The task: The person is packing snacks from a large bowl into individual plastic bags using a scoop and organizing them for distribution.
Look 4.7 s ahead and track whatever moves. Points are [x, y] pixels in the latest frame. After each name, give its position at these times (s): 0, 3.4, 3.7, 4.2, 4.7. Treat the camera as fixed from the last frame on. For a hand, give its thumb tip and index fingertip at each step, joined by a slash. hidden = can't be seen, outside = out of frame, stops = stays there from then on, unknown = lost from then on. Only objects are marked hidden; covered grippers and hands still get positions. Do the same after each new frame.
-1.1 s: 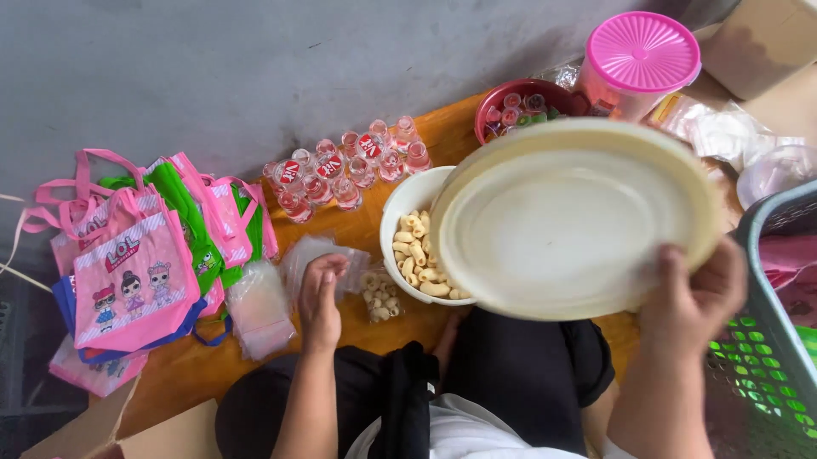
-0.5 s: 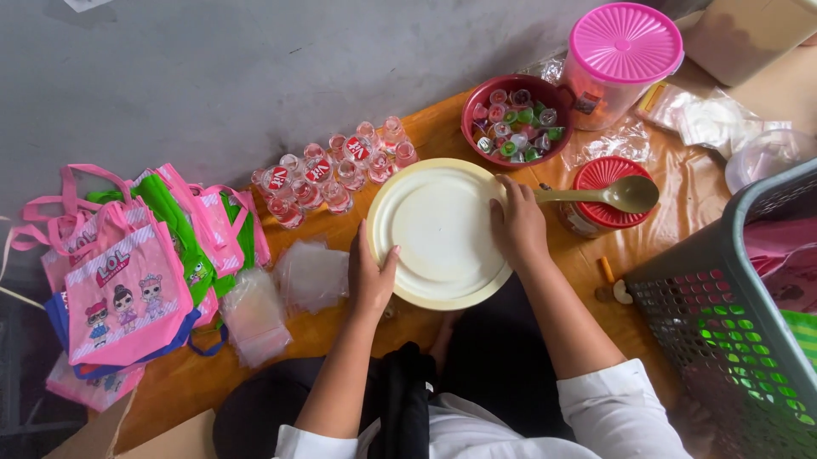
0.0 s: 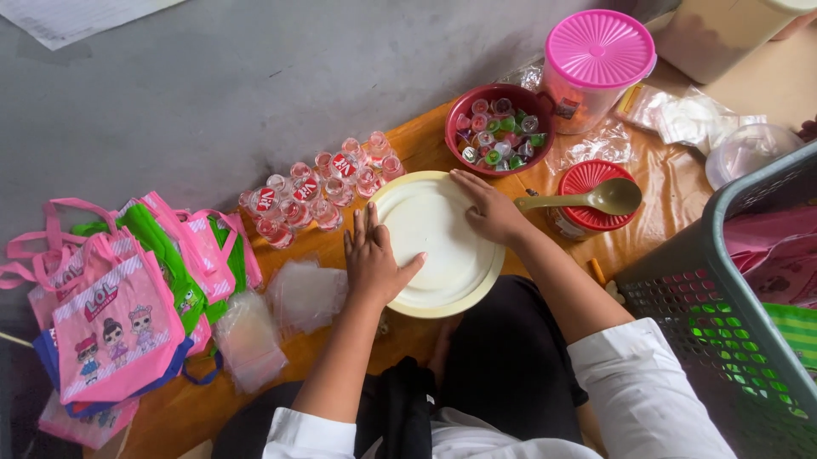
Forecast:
cream round lid: [431, 242] [658, 110] stops
pink round lid: [599, 48] [573, 27] [516, 53] [419, 271] [417, 272]
clear tub of orange snack sticks: [585, 97] [569, 53] [519, 78] [424, 281] [426, 276]
left hand: [419, 259]/[387, 235] [266, 351]/[297, 336] [269, 349]/[298, 334] [272, 357]/[291, 347] [273, 356]/[291, 347]
right hand: [474, 210]/[450, 171] [581, 74]/[586, 75] [565, 96]/[560, 88] [455, 232]/[454, 233] [439, 244]/[470, 241]

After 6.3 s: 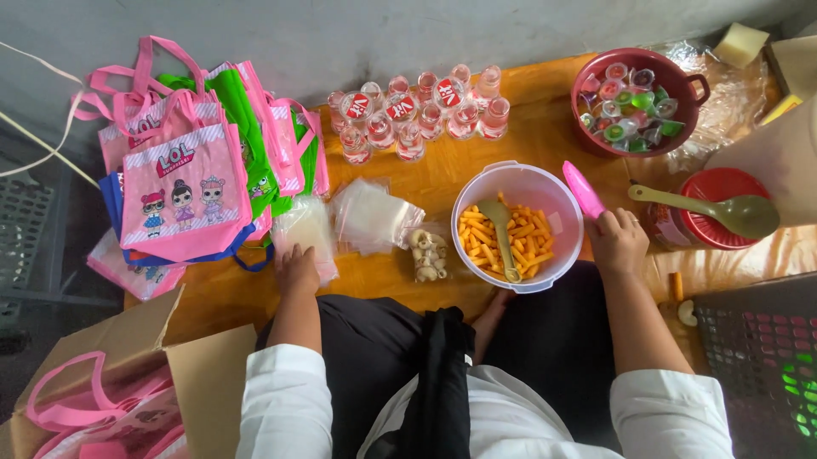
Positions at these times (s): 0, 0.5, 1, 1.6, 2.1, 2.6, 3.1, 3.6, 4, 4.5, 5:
pink round lid: [582, 190] [601, 197] [594, 199] stops
clear tub of orange snack sticks: [517, 227] [517, 227] [521, 230] [503, 252] [502, 252] [501, 247] stops
clear zip bag: [304, 236] [309, 240] [349, 257] [390, 293] [305, 260] [308, 243] stops
left hand: [312, 268]/[311, 244] [315, 259]/[309, 248] [315, 259]/[334, 262] [348, 302]/[374, 291] [276, 269]/[280, 243] [299, 242]/[302, 229] [306, 248]/[299, 239] [291, 249]/[273, 240] [307, 253]/[298, 238] [305, 262]/[276, 259] [297, 267]/[276, 261]
right hand: [585, 215]/[601, 229] [576, 236]/[578, 228] [575, 221]/[570, 197] [552, 251]/[551, 226] [552, 249]/[548, 225] [546, 241]/[544, 219] [543, 241]/[537, 220] stops

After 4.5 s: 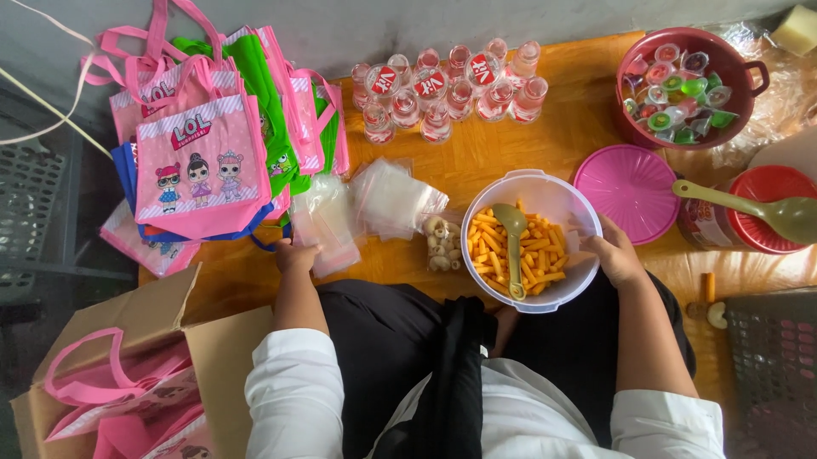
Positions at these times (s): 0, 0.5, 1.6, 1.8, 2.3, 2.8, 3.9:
clear zip bag: [323, 227] [323, 226] [319, 227] [314, 227] [314, 228] [377, 267] [496, 333]
left hand: [322, 247]/[292, 242] [314, 252]/[293, 244] [310, 250]/[295, 244] [304, 249]/[287, 242] [289, 253]/[270, 236] [366, 275]/[347, 249] [479, 335]/[490, 324]
right hand: [582, 242]/[576, 214] [583, 242]/[576, 214] [584, 243]/[577, 217] [586, 245]/[579, 217] [589, 241]/[583, 216] [556, 269]/[560, 261] [493, 332]/[500, 337]

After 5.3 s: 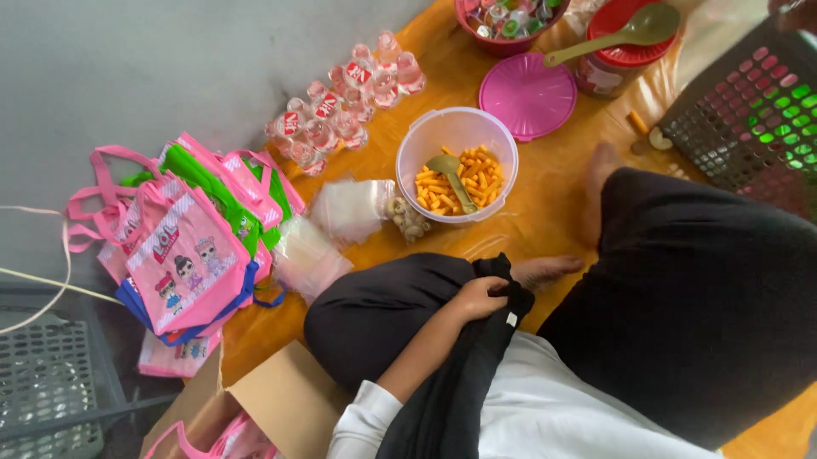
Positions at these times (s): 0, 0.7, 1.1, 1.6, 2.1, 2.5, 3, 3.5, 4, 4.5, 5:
clear tub of orange snack sticks: [457, 164] [457, 164] [457, 164] [457, 164] [457, 164] [444, 167] [467, 183] [469, 145] stops
clear zip bag: hidden [536, 90] [463, 172] [435, 191] [450, 237] [390, 237] [411, 231] [410, 230] [410, 230] [423, 222] [425, 217]
olive green scoop: [453, 179] [453, 179] [453, 179] [453, 179] [453, 179] [453, 179] [453, 179] [453, 179] [462, 169] [475, 182] [497, 143]
left hand: [502, 298]/[508, 284] [505, 278]/[489, 278] [501, 179]/[427, 123] [448, 210]/[428, 160] [477, 250]/[454, 203] [408, 234]/[383, 216] [442, 237]/[404, 197] [435, 228]/[415, 200] [419, 214]/[404, 193] [437, 222]/[428, 187] [431, 220]/[436, 187]

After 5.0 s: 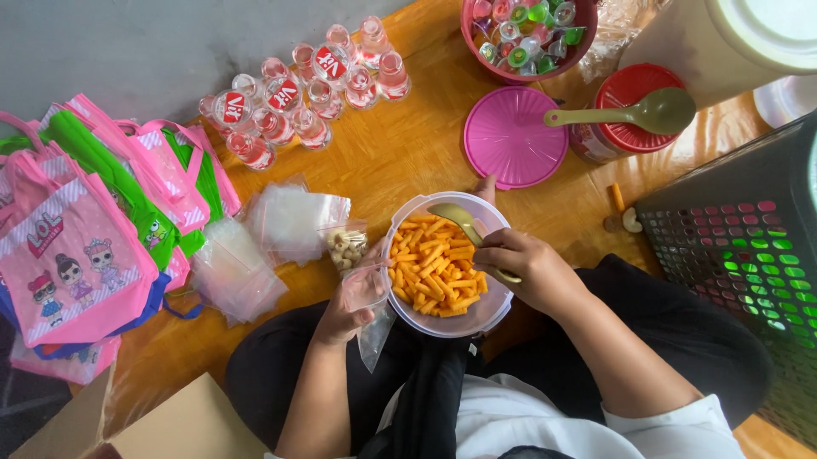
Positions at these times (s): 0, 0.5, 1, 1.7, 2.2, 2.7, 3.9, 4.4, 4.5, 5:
clear zip bag: [369, 306] [375, 305] [361, 303] [334, 290] [398, 292] [403, 287] [374, 291] stops
olive green scoop: [470, 231] [464, 244] [486, 250] [484, 231] [487, 226] [500, 237] [443, 235] [465, 242] [478, 246] [465, 269]
left hand: [374, 320]/[390, 262] [380, 314]/[392, 256] [363, 295]/[373, 255] [342, 282]/[313, 252] [428, 296]/[396, 257] [428, 292]/[386, 256] [409, 295]/[370, 263] [403, 293]/[363, 260] [404, 294]/[368, 263] [401, 293]/[367, 265]
right hand: [474, 268]/[470, 263] [454, 249]/[460, 253] [509, 215]/[496, 238] [534, 200]/[517, 219] [542, 197]/[524, 215] [570, 213]/[540, 232] [438, 270]/[435, 258] [460, 241]/[462, 241] [483, 234]/[479, 236] [470, 263]/[468, 257]

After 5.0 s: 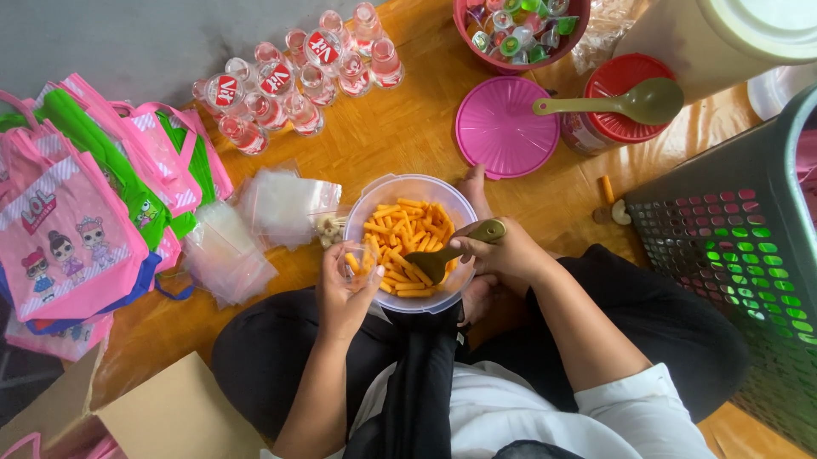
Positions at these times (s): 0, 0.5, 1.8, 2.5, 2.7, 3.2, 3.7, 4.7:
clear zip bag: [357, 268] [357, 269] [347, 274] [341, 271] [341, 271] [341, 272] [348, 280] [348, 274]
olive green scoop: [449, 252] [444, 255] [429, 234] [437, 245] [436, 243] [445, 258] [436, 251] [451, 226]
left hand: [382, 272]/[350, 244] [385, 272]/[353, 244] [376, 277]/[337, 249] [366, 270]/[331, 247] [365, 271]/[331, 247] [367, 271]/[334, 247] [375, 280]/[344, 251] [371, 274]/[341, 245]
right hand: [450, 244]/[449, 239] [450, 244]/[450, 241] [459, 211]/[446, 216] [450, 235]/[447, 228] [447, 242]/[444, 233] [453, 252]/[451, 245] [452, 238]/[448, 236] [486, 205]/[474, 209]

